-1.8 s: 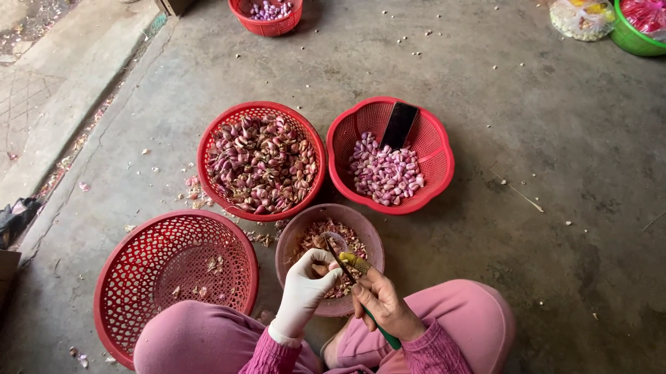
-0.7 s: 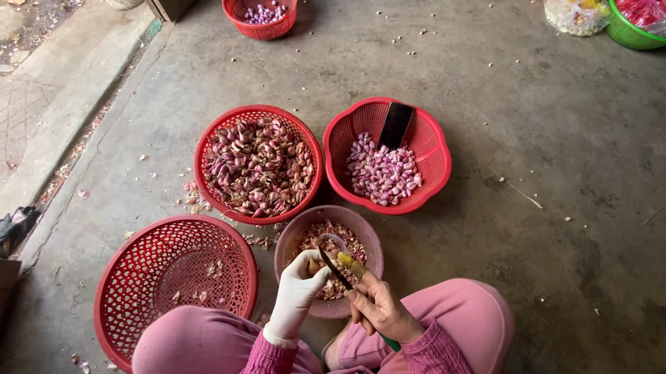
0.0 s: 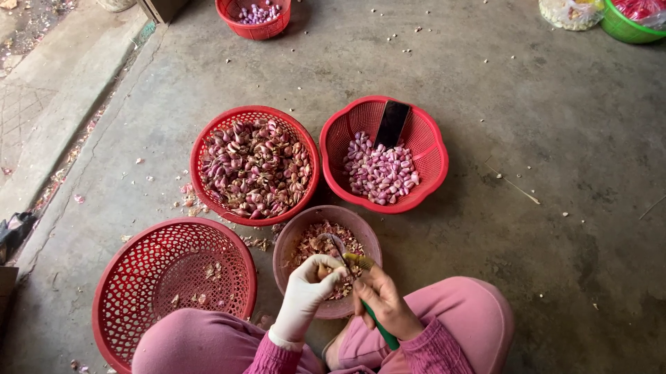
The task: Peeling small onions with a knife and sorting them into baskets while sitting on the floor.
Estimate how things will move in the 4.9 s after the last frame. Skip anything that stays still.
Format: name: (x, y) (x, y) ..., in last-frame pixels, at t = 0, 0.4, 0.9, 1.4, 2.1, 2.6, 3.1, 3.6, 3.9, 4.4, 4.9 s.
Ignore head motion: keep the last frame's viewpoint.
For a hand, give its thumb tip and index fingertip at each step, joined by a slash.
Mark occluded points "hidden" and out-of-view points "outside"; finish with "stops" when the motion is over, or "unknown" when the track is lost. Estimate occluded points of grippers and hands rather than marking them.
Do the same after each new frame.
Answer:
green-handled knife: (361, 291) (359, 298) (361, 301) (359, 304) (362, 294) (364, 301) (362, 300) (373, 296) (362, 299) (364, 299) (386, 291)
small shallot: (339, 271) (329, 266) (332, 265) (336, 269) (339, 265) (338, 267) (335, 262) (336, 259) (337, 264) (339, 265) (347, 253)
left hand: (339, 275)/(339, 270) (327, 270)/(327, 258) (328, 270)/(329, 257) (331, 272)/(336, 264) (334, 272)/(332, 263) (333, 270)/(333, 261) (334, 272)/(335, 257) (328, 264)/(331, 253) (334, 268)/(335, 260) (339, 270)/(336, 261) (346, 256)/(347, 243)
right hand: (357, 285)/(349, 256) (354, 291)/(349, 284) (355, 293)/(340, 265) (356, 294)/(344, 262) (365, 288)/(344, 265) (362, 290)/(345, 264) (360, 289)/(342, 274) (368, 283)/(358, 248) (357, 288)/(341, 262) (361, 288)/(343, 266) (384, 273)/(376, 279)

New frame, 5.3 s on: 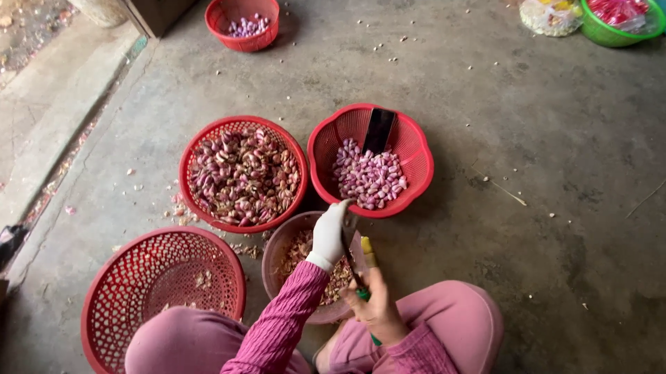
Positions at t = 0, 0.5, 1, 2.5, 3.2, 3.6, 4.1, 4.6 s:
green-handled knife: (358, 283) (284, 346) outside (302, 298) (299, 302) (307, 293) (306, 304) (311, 300)
small shallot: hidden hidden hidden (269, 280) (255, 278) (265, 271) (272, 273) (287, 285)
left hand: (353, 221)/(349, 201) (336, 244)/(332, 234) (327, 267)/(321, 245) (277, 283)/(273, 271) (266, 291)/(259, 273) (266, 278)/(263, 261) (274, 280)/(269, 269) (285, 289)/(283, 277)
right hand: (343, 294)/(354, 271) (271, 366)/(281, 319) outside (298, 296)/(287, 266) (293, 300)/(285, 273) (307, 289)/(303, 291) (301, 294)/(288, 272) (304, 286)/(295, 273)

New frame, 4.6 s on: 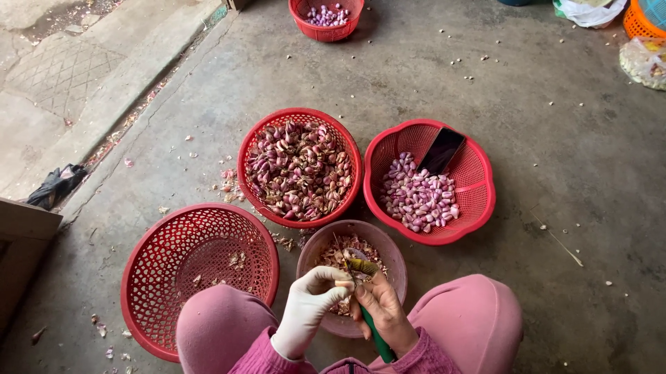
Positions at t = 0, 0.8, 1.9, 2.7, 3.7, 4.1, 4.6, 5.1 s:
small shallot: (344, 285) (334, 269) stops
left hand: (343, 289)/(341, 275) (332, 278)/(333, 266) (334, 276)/(333, 265) (336, 280)/(333, 268) (336, 280)/(336, 271) (336, 280)/(333, 270) (335, 278)/(333, 268) (333, 273)/(335, 263)

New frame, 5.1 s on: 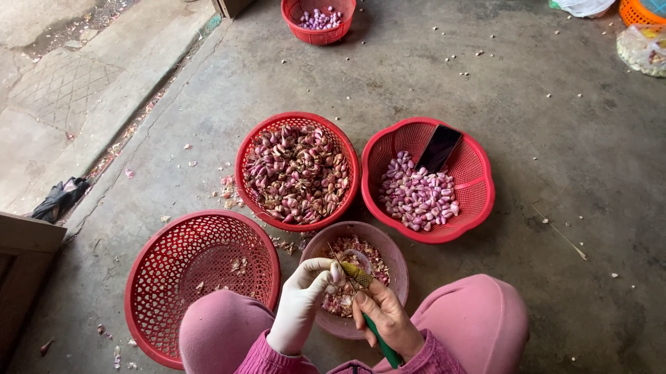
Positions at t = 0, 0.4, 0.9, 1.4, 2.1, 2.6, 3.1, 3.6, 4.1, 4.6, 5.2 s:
green-handled knife: (361, 306) (364, 309) (358, 315) (359, 314) (364, 305) (362, 304) (388, 294) (386, 303) (383, 302) (365, 305) (375, 308)
small purple shallot: hidden hidden hidden hidden hidden hidden hidden hidden (351, 242) (343, 277) (349, 281)
left hand: (331, 276)/(333, 266) (329, 277)/(332, 264) (331, 277)/(334, 259) (332, 278)/(337, 266) (331, 278)/(334, 263) (342, 273)/(340, 261) (384, 231)/(377, 203) (300, 201)/(298, 202) (341, 230)/(354, 228) (346, 280)/(355, 268) (348, 287)/(346, 277)
right hand: (359, 297)/(347, 286) (362, 296)/(348, 278) (357, 302)/(345, 279) (358, 305)/(343, 272) (362, 297)/(352, 291) (363, 294)/(354, 269) (389, 282)/(383, 293) (382, 284)/(372, 263) (381, 289)/(382, 291) (361, 306)/(352, 300) (373, 300)/(365, 288)

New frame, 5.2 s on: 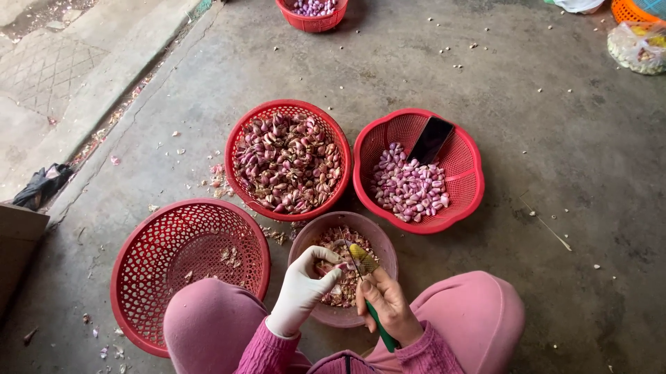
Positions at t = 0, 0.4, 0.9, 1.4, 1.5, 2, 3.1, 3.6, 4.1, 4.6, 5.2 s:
small purple shallot: (340, 267) (334, 268) (329, 256) (334, 259) (335, 259) (337, 258) (339, 263) stops
left hand: (340, 274)/(337, 263) (337, 275)/(336, 265) (330, 263)/(329, 244) (337, 265)/(334, 253) (338, 266)/(335, 254) (334, 261)/(337, 249) (338, 269)/(336, 259) stops
right hand: (364, 286)/(356, 274) (357, 292)/(351, 262) (360, 281)/(359, 289) (354, 289)/(345, 277) (354, 289)/(346, 281) (361, 283)/(357, 293) (364, 288)/(354, 268) (367, 285)/(355, 269) (364, 286)/(351, 271) stops

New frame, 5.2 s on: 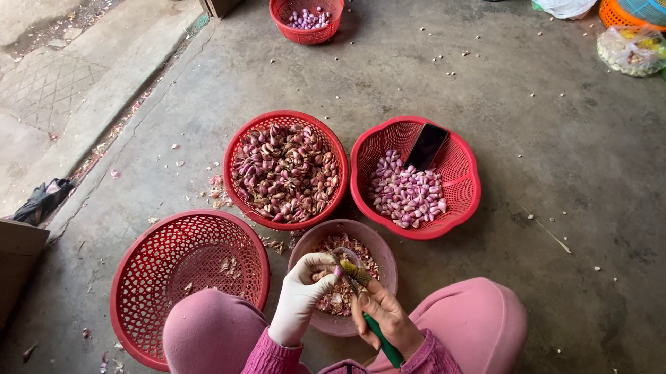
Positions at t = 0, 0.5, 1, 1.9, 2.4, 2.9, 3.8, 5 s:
green-handled knife: (362, 306) (367, 303) (363, 305) (365, 307) (398, 296) (394, 315) (356, 314) (356, 314)
small purple shallot: (337, 271) (339, 269) (342, 268) (346, 270) (360, 247) hidden hidden hidden
small shallot: hidden hidden hidden hidden hidden (370, 250) (329, 282) (328, 284)
left hand: (337, 278)/(332, 261) (333, 273)/(339, 260) (335, 273)/(336, 266) (341, 272)/(343, 264) (360, 246)/(366, 233) (372, 252)/(364, 215) (332, 287)/(330, 277) (334, 288)/(332, 278)
right hand: (363, 297)/(347, 277) (366, 293)/(360, 289) (363, 294)/(353, 282) (363, 298)/(352, 278) (400, 289)/(398, 271) (394, 303)/(386, 273) (354, 313)/(347, 284) (353, 316)/(346, 285)

